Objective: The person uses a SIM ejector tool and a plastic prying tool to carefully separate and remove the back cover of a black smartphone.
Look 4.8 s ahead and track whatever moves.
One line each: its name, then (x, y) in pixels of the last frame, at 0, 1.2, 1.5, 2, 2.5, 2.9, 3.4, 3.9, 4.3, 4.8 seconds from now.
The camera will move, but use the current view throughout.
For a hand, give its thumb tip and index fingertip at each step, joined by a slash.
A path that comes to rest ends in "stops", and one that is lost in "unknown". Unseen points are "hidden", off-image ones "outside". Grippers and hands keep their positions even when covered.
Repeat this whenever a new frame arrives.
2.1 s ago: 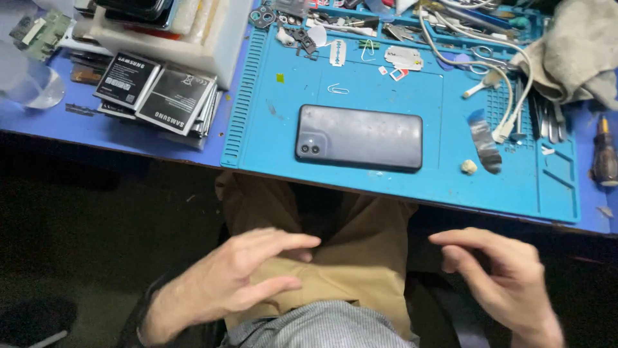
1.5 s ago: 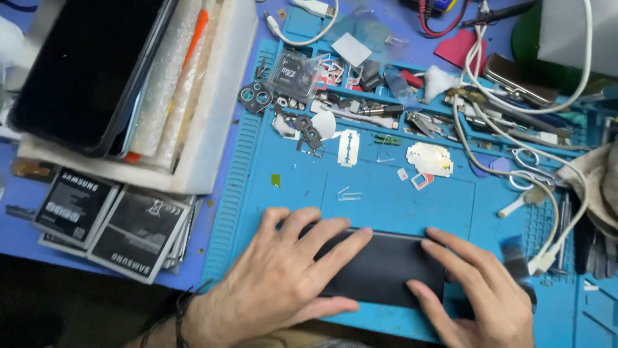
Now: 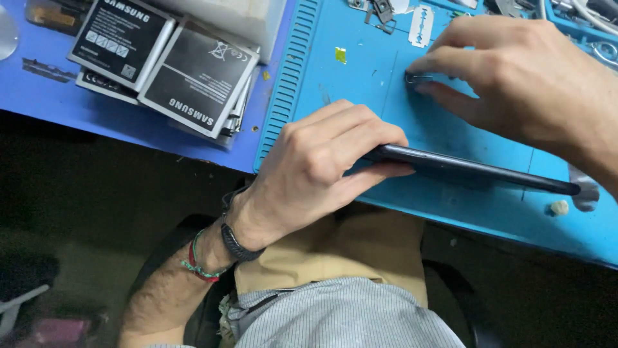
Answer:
black smartphone: (454, 169) (462, 157) (454, 156) (456, 159) (462, 174) (471, 176) (487, 152) (504, 173) (534, 174) (560, 169)
paperclip SIM ejector: (419, 79) (450, 134) (443, 140) (420, 101) (403, 73) (393, 56) (402, 50) stops
left hand: (410, 161)/(398, 150) (419, 152)/(414, 135) (417, 149)/(414, 135) (422, 152)/(411, 138) (426, 158)/(417, 142) (434, 161)/(424, 147) (440, 150)/(439, 117) (447, 148)/(433, 170) (455, 158)/(454, 167) (461, 173)/(483, 226)
right hand: (428, 88)/(419, 64) (462, 124)/(456, 120) (459, 135)/(447, 127) (480, 152)/(440, 138) (527, 129)/(502, 108) (390, 49)/(410, 34) (484, 198)/(492, 141) (504, 180)/(492, 167) (549, 180)/(529, 173) (561, 168)/(530, 164)

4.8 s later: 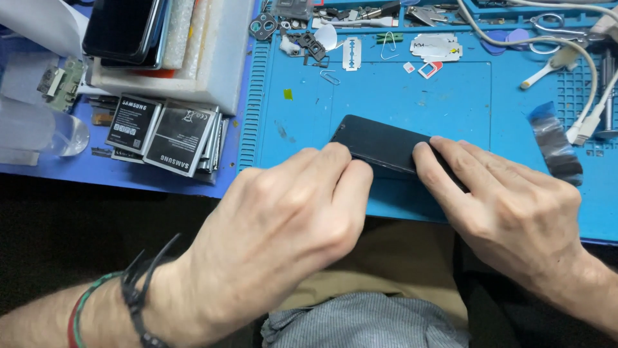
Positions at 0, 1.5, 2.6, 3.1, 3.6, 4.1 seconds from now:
black smartphone: (406, 153) (338, 110) (413, 170) (415, 171) stops
left hand: (307, 172)/(327, 212) (368, 133)/(386, 143) (393, 157)/(401, 164) (395, 149)/(401, 163) stops
right hand: (445, 151)/(425, 153) (431, 224)/(463, 166) unknown

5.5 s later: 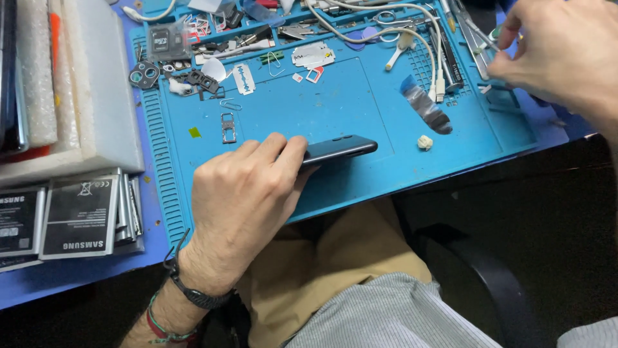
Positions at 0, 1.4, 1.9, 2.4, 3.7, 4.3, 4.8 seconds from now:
black smartphone: (305, 157) (300, 159) (297, 155) (266, 149) (245, 143) (246, 146) (240, 148)
metal spudger: hidden (523, 248) (502, 219) (476, 182) (441, 126) (444, 122) (452, 133)
left hand: (296, 157)/(283, 170) (288, 157)/(279, 170) (306, 153)/(276, 162) (295, 124)/(271, 124) (282, 125)/(254, 140) (281, 127)/(260, 140) (265, 129)/(265, 144)
right hand: (500, 59)/(511, 52) (516, 260)/(502, 266) unknown

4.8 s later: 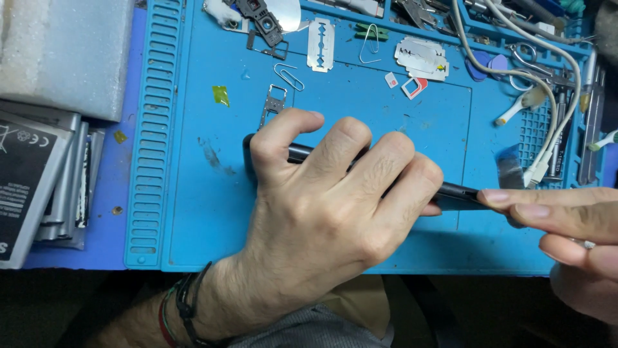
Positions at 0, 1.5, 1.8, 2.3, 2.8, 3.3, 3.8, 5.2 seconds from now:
black smartphone: (372, 176) (358, 170) (367, 168) (354, 166) (334, 212) (391, 192) (440, 174) (455, 195)
metal spudger: (579, 242) hidden hidden hidden hidden outside outside outside
left hand: (461, 193)/(401, 181) (415, 187)/(349, 159) (406, 187)/(333, 155) (402, 181)/(329, 154) (335, 158)/(328, 182) (360, 150)/(351, 40) (441, 178)/(411, 156) (438, 195)/(425, 176)
right hand: (560, 234)/(520, 203) (502, 273)/(461, 229) (512, 258)/(500, 247) (441, 236)/(446, 255) (348, 236)/(353, 232) (367, 242)/(382, 274) (566, 201)/(599, 170) (532, 59)/(544, 54)

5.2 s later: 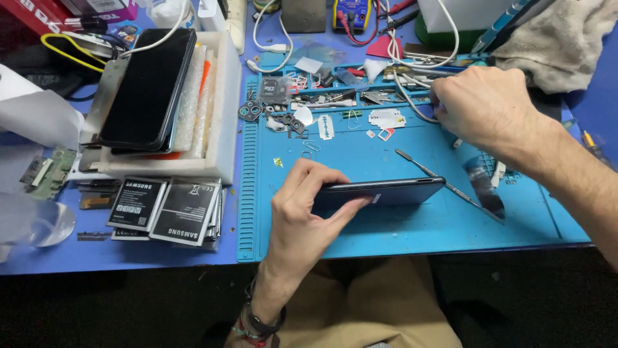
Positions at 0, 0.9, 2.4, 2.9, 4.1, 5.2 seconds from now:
black smartphone: (372, 192) (374, 189) (336, 171) (340, 172) (412, 168) (464, 162)
purple plastic prying pick: hidden (450, 124) (390, 179) (392, 177) (477, 166) (483, 173)
left hand: (366, 196)/(347, 184) (348, 197)/(333, 183) (307, 145)/(295, 149) (322, 134)/(311, 154) (448, 136)/(425, 162) (451, 163)/(454, 162)
right hand: (444, 109)/(453, 104) (450, 131)/(441, 110) (394, 174)/(405, 173) (393, 176)/(407, 180) (466, 163)/(508, 175) (492, 182)/(493, 179)

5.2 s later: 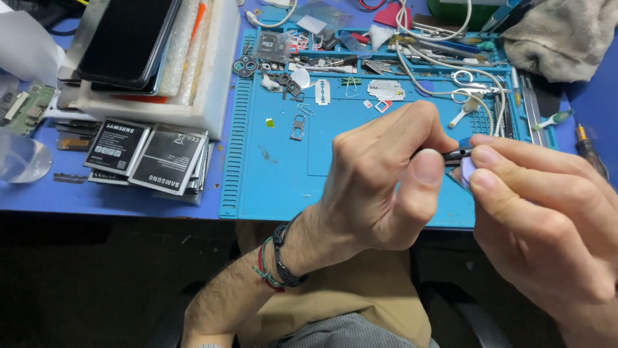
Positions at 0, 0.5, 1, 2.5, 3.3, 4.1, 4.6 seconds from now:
black smartphone: (446, 158) (444, 165) (461, 173) (483, 167) (509, 170) (442, 195) (441, 178)
purple plastic prying pick: (468, 171) (490, 183) (497, 192) (526, 204) (543, 197) (601, 210) (542, 192)
left hand: (432, 157)/(437, 157) (403, 181)/(442, 160) (435, 168)/(456, 173) (459, 174)/(480, 156) (452, 167)/(491, 162) (550, 205)/(515, 225) (457, 191)/(402, 177)
right hand: (475, 181)/(475, 178) (500, 195)/(507, 188) (498, 204)/(516, 199) (535, 218)/(540, 191) (549, 226)/(569, 201) (598, 213)/outside (534, 189)/(561, 193)

